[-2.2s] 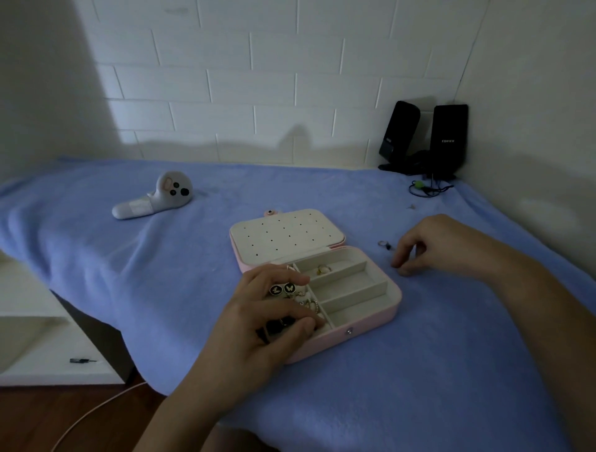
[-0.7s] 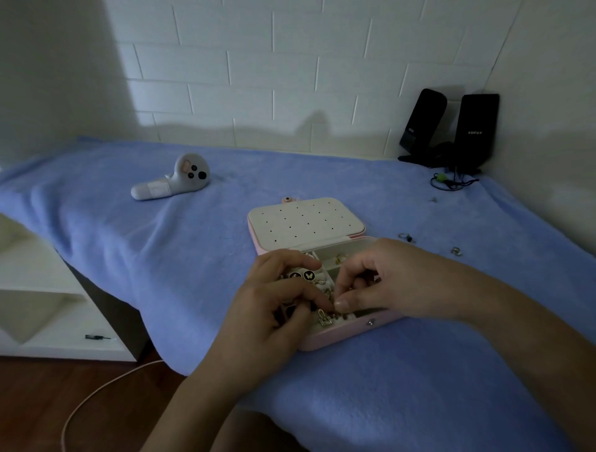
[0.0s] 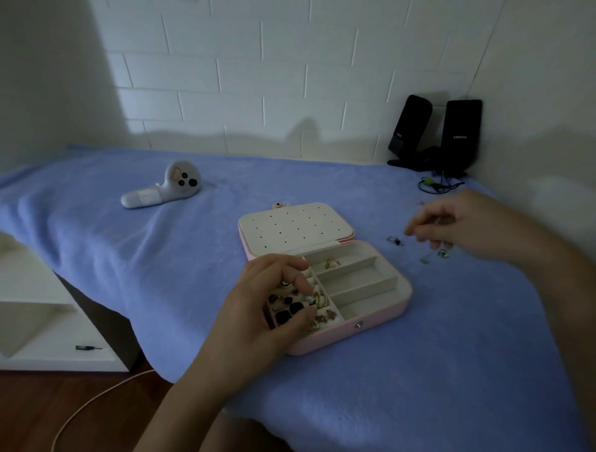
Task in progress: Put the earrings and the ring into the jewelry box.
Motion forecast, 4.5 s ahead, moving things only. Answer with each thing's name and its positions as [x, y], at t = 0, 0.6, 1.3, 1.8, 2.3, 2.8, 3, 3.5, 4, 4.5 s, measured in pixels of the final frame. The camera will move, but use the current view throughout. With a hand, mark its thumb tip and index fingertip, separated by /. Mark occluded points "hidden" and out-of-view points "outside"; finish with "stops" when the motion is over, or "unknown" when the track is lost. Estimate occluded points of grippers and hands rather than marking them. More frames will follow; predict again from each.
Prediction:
small pearl stud earring: [425, 260] hidden hidden [307, 280] [298, 318] [298, 329] stops
left hand: [315, 310]/[313, 288] [316, 309]/[313, 297] [279, 277]/[289, 277] [274, 280]/[290, 281] [276, 283]/[291, 279] [293, 299]/[302, 281] [296, 319]/[306, 278] [300, 326]/[312, 280] [305, 325]/[318, 284] [312, 304]/[315, 281]
right hand: [411, 233]/[404, 237] [415, 266]/[415, 260] [346, 251]/[337, 253] [308, 282]/[305, 289] [290, 311]/[301, 319] [291, 322]/[308, 328] [292, 315]/[310, 316] [406, 214]/[405, 224] [437, 254]/[439, 251] [438, 259]/[440, 261]

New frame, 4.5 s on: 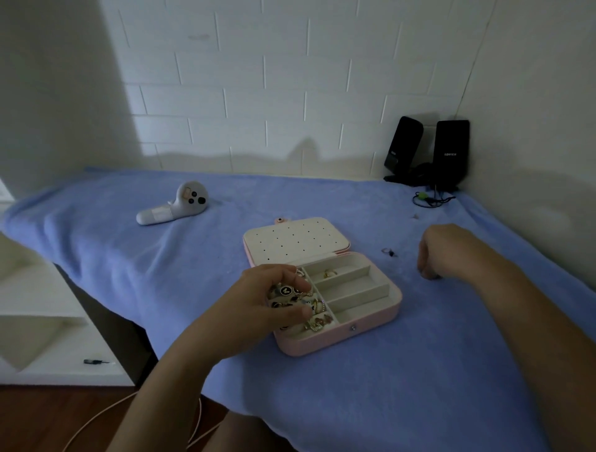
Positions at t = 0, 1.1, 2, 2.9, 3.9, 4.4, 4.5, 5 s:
small gold earring: hidden [313, 262] [300, 267] [294, 280] [282, 329] [289, 337] [291, 337] [296, 334]
left hand: [310, 310]/[313, 289] [314, 279]/[314, 268] [306, 277]/[301, 271] [294, 282]/[299, 281] [274, 304]/[287, 300] [276, 306]/[288, 300] [276, 308]/[289, 296] [279, 320]/[287, 308]
right hand: [430, 269]/[431, 271] [318, 267]/[316, 260] [309, 274]/[302, 265] [295, 289]/[291, 272] [285, 325]/[282, 324] [289, 333]/[284, 333] [290, 336]/[285, 336] [317, 309]/[309, 303]

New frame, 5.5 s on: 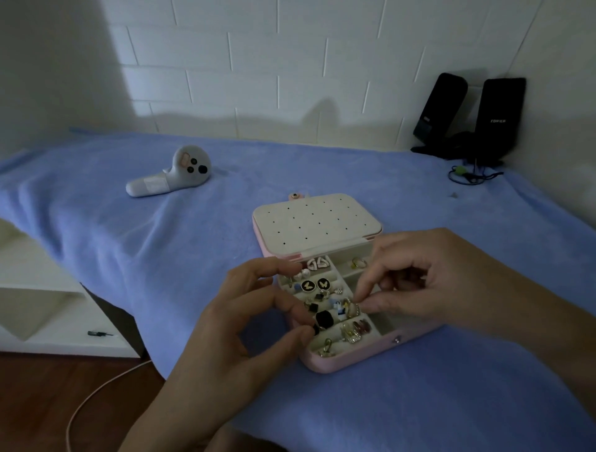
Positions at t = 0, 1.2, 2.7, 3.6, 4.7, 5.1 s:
left hand: [313, 329]/[315, 322] [341, 328]/[341, 327] [328, 331]/[343, 325] [316, 331]/[332, 331] [343, 329]/[345, 300] [329, 324]/[336, 313]
right hand: [362, 317]/[356, 308] [366, 327]/[346, 340] [355, 307]/[342, 299] [335, 329]/[335, 325] [348, 326]/[365, 326] [348, 325]/[388, 326]

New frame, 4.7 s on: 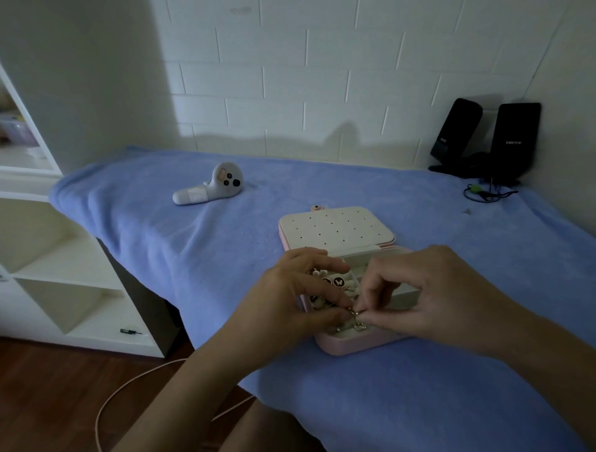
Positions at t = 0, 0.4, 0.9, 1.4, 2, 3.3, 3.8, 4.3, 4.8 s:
ring with black stone: [436, 247] [436, 247] [436, 247] [436, 247] hidden hidden [360, 264] [352, 268] [351, 265]
left hand: [354, 316]/[357, 294] [342, 313]/[349, 306] [348, 321]/[352, 313] [345, 318]/[349, 313] [353, 327]/[354, 317] [354, 328]/[366, 324] [363, 281]/[370, 262] [350, 278]/[352, 280] [340, 273]/[345, 287]
right hand: [358, 314]/[371, 311] [358, 312]/[390, 310] [361, 320]/[375, 328] [361, 326]/[358, 327] [359, 313]/[360, 311] [433, 252]/[429, 250] [369, 273]/[362, 263] [355, 275]/[339, 263] [359, 287]/[344, 256]

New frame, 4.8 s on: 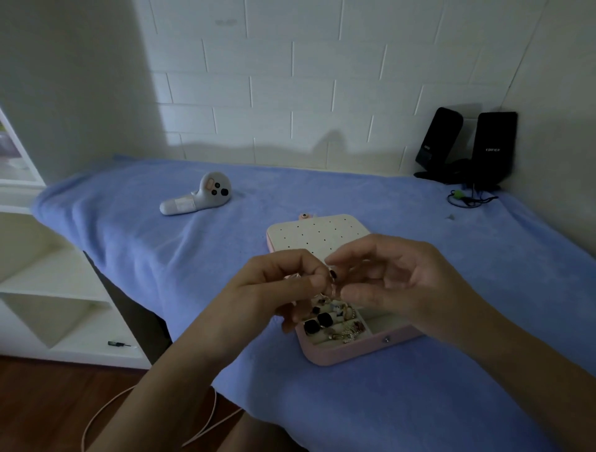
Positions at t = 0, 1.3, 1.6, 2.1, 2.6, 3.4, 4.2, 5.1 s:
ring with black stone: [332, 277] [324, 284] [324, 303] [308, 330] [306, 330] [311, 323] [319, 306] [319, 326]
left hand: [323, 284]/[328, 298] [316, 280]/[323, 297] [306, 282]/[312, 293] [298, 305]/[305, 310] [297, 306]/[306, 311] [313, 322]/[315, 317] [317, 311]/[324, 329] [303, 301]/[315, 311]
right hand: [342, 297]/[327, 267] [327, 298]/[322, 284] [327, 316]/[320, 299] [311, 342]/[302, 329] [307, 337]/[301, 332] [312, 317]/[305, 317] [318, 317]/[305, 302] [323, 323]/[318, 324]

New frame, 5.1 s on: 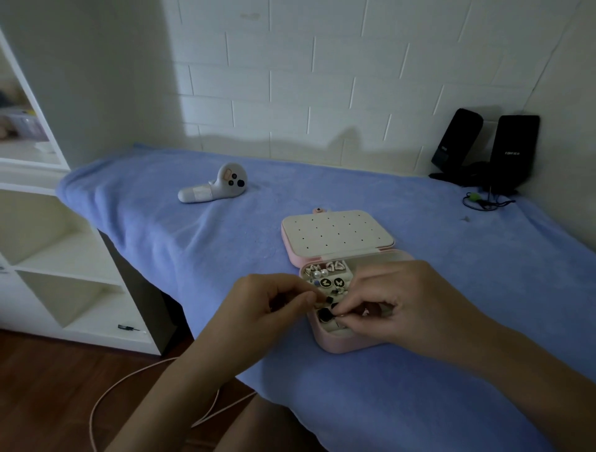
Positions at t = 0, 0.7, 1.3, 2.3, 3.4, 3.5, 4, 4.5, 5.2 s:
ring with black stone: [333, 314] [327, 329] [331, 331] hidden [328, 329] [328, 329] [328, 329] hidden hidden
tiny silver stud earring: [466, 219] [466, 219] [466, 219] [466, 219] hidden hidden [359, 250] [373, 294] [363, 318]
left hand: [318, 289]/[329, 300] [325, 313]/[329, 305] [326, 322]/[330, 320] [354, 340]/[368, 310] [333, 262]/[341, 269] [332, 253]/[340, 260] [347, 282]/[357, 281] [353, 298]/[356, 294] [353, 305]/[358, 306]
right hand: [338, 310]/[332, 313] [331, 327]/[329, 337] [363, 299]/[334, 322] [486, 229]/[463, 232] [451, 210]/[446, 209] [421, 203]/[422, 197] [364, 255]/[356, 246] [376, 297]/[367, 290] [355, 317]/[359, 316]

